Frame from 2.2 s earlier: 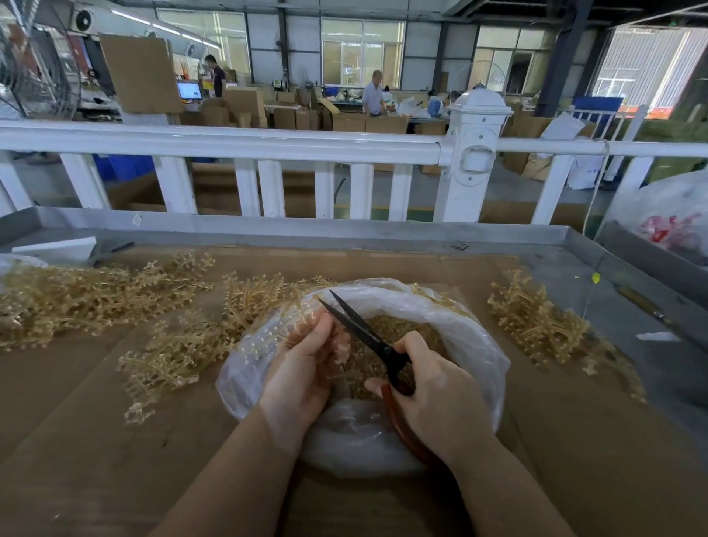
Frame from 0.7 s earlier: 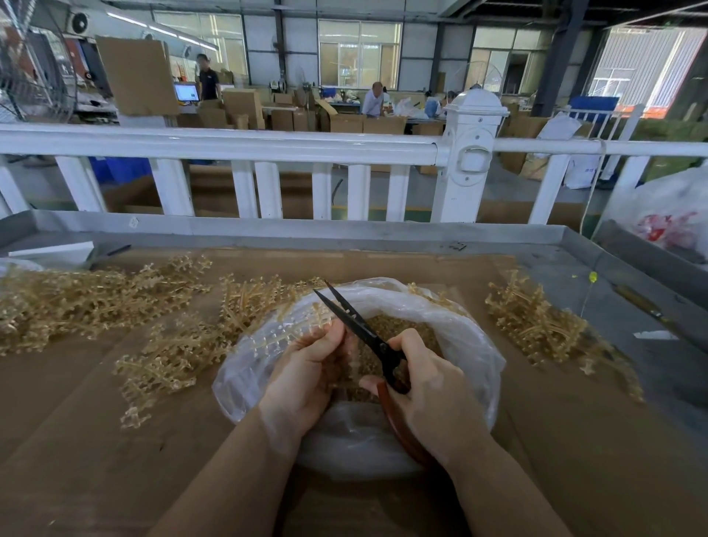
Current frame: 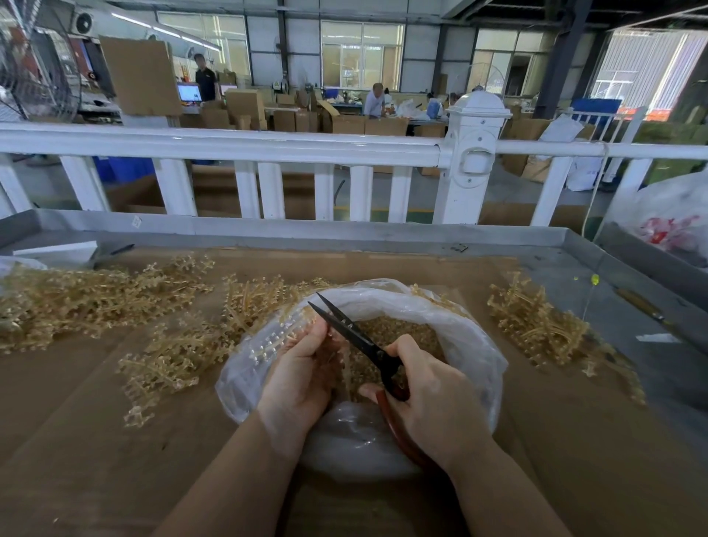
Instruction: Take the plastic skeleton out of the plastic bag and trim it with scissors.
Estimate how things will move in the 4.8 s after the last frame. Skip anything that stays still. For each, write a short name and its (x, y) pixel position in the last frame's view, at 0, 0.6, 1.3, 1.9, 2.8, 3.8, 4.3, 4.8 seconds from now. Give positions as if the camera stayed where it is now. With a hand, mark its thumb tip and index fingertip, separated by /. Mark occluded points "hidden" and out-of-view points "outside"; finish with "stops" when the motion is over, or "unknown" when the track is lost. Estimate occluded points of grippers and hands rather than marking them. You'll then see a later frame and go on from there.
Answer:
black scissors with red handles: (384, 361) (386, 359) (385, 359) (387, 360) (396, 352) (391, 356) (412, 340) (429, 334)
translucent golden plastic branch skeleton: (299, 334) (300, 335) (301, 334) (304, 332) (308, 328) (312, 333) (359, 324) (362, 332)
left hand: (332, 322)/(346, 324) (335, 326)/(346, 325) (337, 327)/(351, 321) (341, 326)/(359, 329) (346, 328)/(344, 325) (351, 334)/(342, 338) (365, 329)/(378, 326) (379, 348)/(370, 336)
right hand: (357, 383)/(385, 361) (360, 381)/(386, 363) (357, 382)/(386, 362) (360, 381)/(386, 361) (366, 376)/(394, 353) (365, 381)/(391, 360) (383, 353)/(403, 336) (398, 341)/(417, 330)

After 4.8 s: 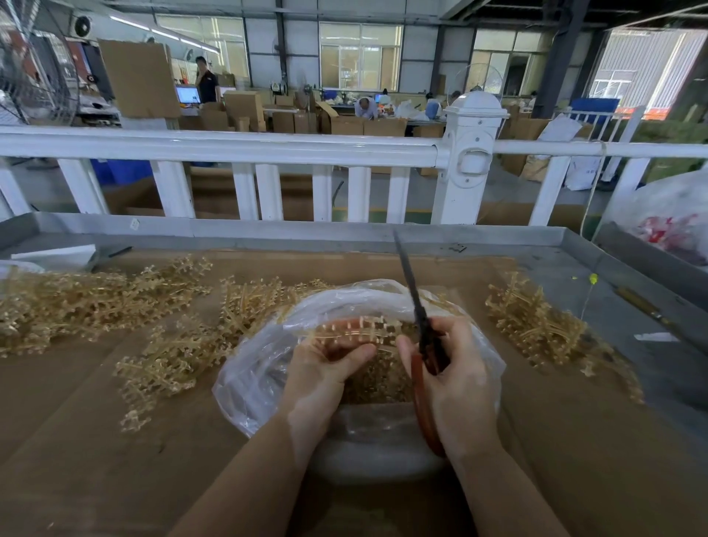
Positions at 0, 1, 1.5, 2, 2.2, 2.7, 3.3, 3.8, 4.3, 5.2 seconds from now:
black scissors with red handles: (426, 334) (424, 335) (423, 335) (422, 334) (414, 338) (389, 354) (388, 354) (384, 359) stops
translucent golden plastic branch skeleton: (360, 333) (384, 333) (378, 340) (376, 341) (370, 341) (342, 323) (319, 308) (317, 305) (319, 310) (329, 315)
left hand: (377, 349)/(367, 337) (376, 339)/(363, 343) (352, 331)/(363, 319) (383, 368)/(373, 305) (375, 364)/(358, 302) (347, 342)/(328, 303) (332, 341)/(301, 295) (330, 342)/(305, 294) (338, 345)/(316, 296) (342, 351)/(323, 300)
right hand: (395, 342)/(414, 331) (403, 347)/(415, 330) (398, 351)/(411, 331) (399, 353)/(412, 330) (393, 357)/(405, 336) (361, 382)/(382, 356) (363, 383)/(385, 359) (361, 389)/(379, 359) (359, 387)/(381, 358) (359, 384)/(380, 353)

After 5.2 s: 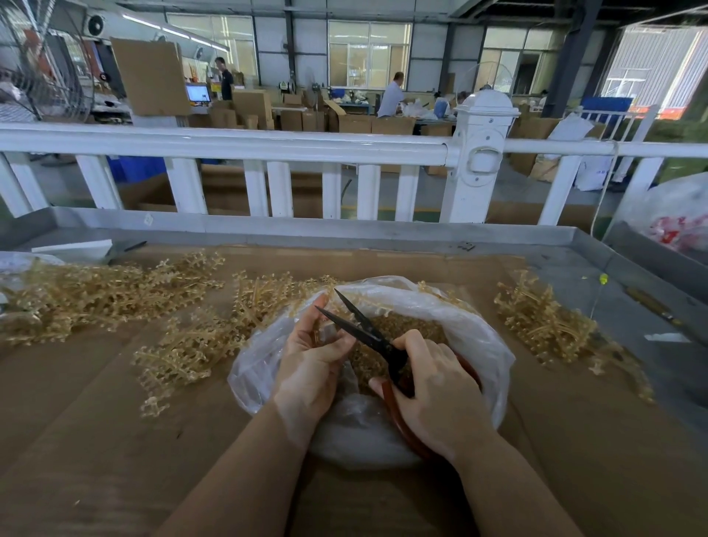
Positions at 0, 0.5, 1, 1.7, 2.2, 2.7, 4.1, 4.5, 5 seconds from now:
translucent golden plastic branch skeleton: (340, 310) (340, 311) (340, 308) (347, 315) (348, 314) (349, 315) (352, 330) (357, 331) (364, 326)
left hand: (352, 345)/(333, 295) (347, 342)/(333, 296) (356, 344)/(341, 297) (355, 347)/(343, 300) (356, 345)/(338, 299) (352, 348)/(332, 298) (344, 329)/(330, 308) (340, 330)/(336, 313) (348, 332)/(348, 315)
right hand: (369, 377)/(389, 347) (369, 379)/(389, 345) (364, 375)/(384, 354) (367, 379)/(388, 349) (370, 380)/(394, 357) (369, 382)/(392, 353) (376, 368)/(403, 353) (368, 380)/(392, 358) (363, 373)/(388, 351)

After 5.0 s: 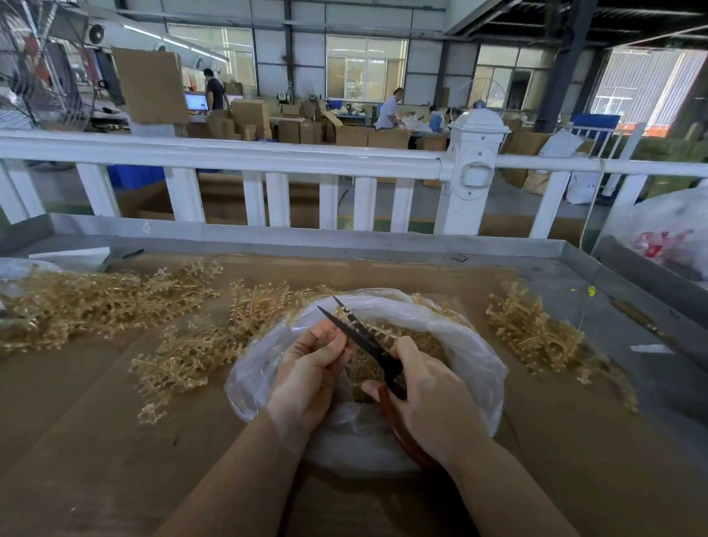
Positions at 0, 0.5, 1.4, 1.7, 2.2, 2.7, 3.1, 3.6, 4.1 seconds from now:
translucent golden plastic branch skeleton: (361, 334) (362, 331) (349, 343) (344, 341) (344, 343) (342, 344) (341, 345) (350, 337) (358, 332)
left hand: (345, 341)/(346, 324) (347, 341)/(350, 323) (335, 327)/(327, 331) (321, 325)/(327, 330) (329, 327)/(330, 326) (331, 332)/(323, 330) (308, 322)/(319, 328) (323, 325)/(323, 320) (341, 339)/(342, 327)
right hand: (359, 381)/(384, 360) (357, 377)/(387, 357) (365, 400)/(388, 364) (367, 401)/(389, 366) (367, 405)/(388, 368) (364, 406)/(385, 371) (361, 406)/(382, 372) (366, 399)/(390, 369) (366, 396)/(394, 368)

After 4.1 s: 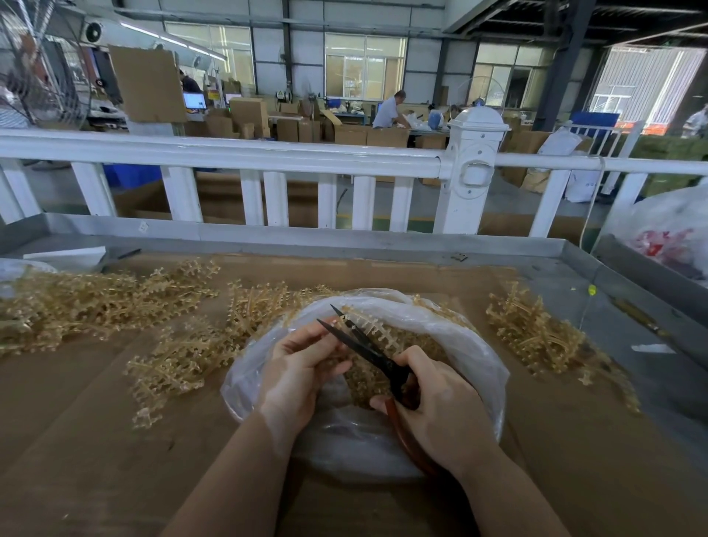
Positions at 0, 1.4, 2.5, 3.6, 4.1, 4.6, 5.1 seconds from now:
translucent golden plastic branch skeleton: (357, 333) (359, 339) (365, 337) (349, 346) (361, 346) stops
left hand: (340, 340)/(341, 328) (336, 337)/(339, 339) (341, 339)/(343, 331) (326, 332)/(335, 333) (341, 343)/(352, 341) (350, 347)/(350, 343) (349, 346)/(352, 344)
right hand: (366, 399)/(394, 370) (367, 400)/(393, 372) (367, 394)/(393, 366) (367, 395)/(388, 363) (363, 393)/(388, 364) (365, 387)/(385, 355) (362, 385)/(383, 353)

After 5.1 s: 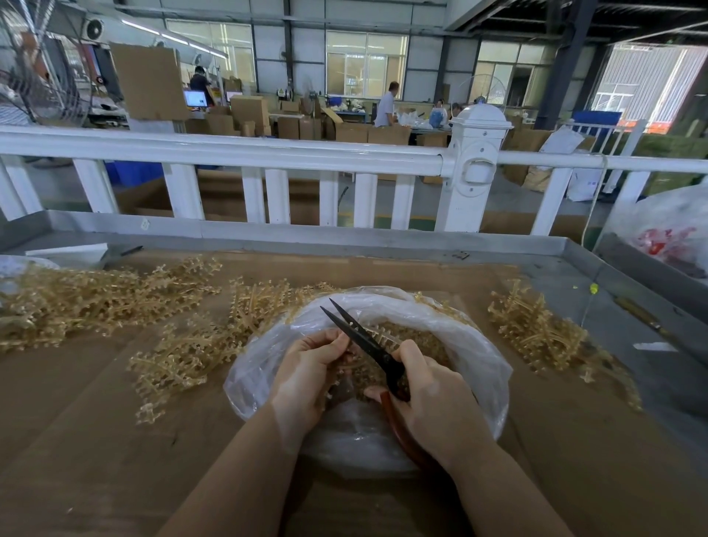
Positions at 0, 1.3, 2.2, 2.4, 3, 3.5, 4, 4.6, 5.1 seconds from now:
translucent golden plastic branch skeleton: (361, 344) (337, 314) (343, 296) (336, 300) (334, 323) (336, 332) (335, 329) (339, 336) (342, 340)
left hand: (351, 342)/(354, 341) (339, 337)/(341, 328) (338, 344)/(335, 313) (335, 340)/(330, 308) (341, 345)/(340, 315) (347, 345)/(343, 319) (345, 344)/(331, 321) (345, 344)/(333, 326) (350, 350)/(343, 328)
right hand: (364, 381)/(384, 349) (368, 383)/(396, 364) (367, 391)/(395, 368) (366, 395)/(389, 368) (367, 391)/(387, 364) (364, 389)/(389, 362) (369, 382)/(400, 362) (369, 385)/(393, 364) (366, 378)/(388, 353)

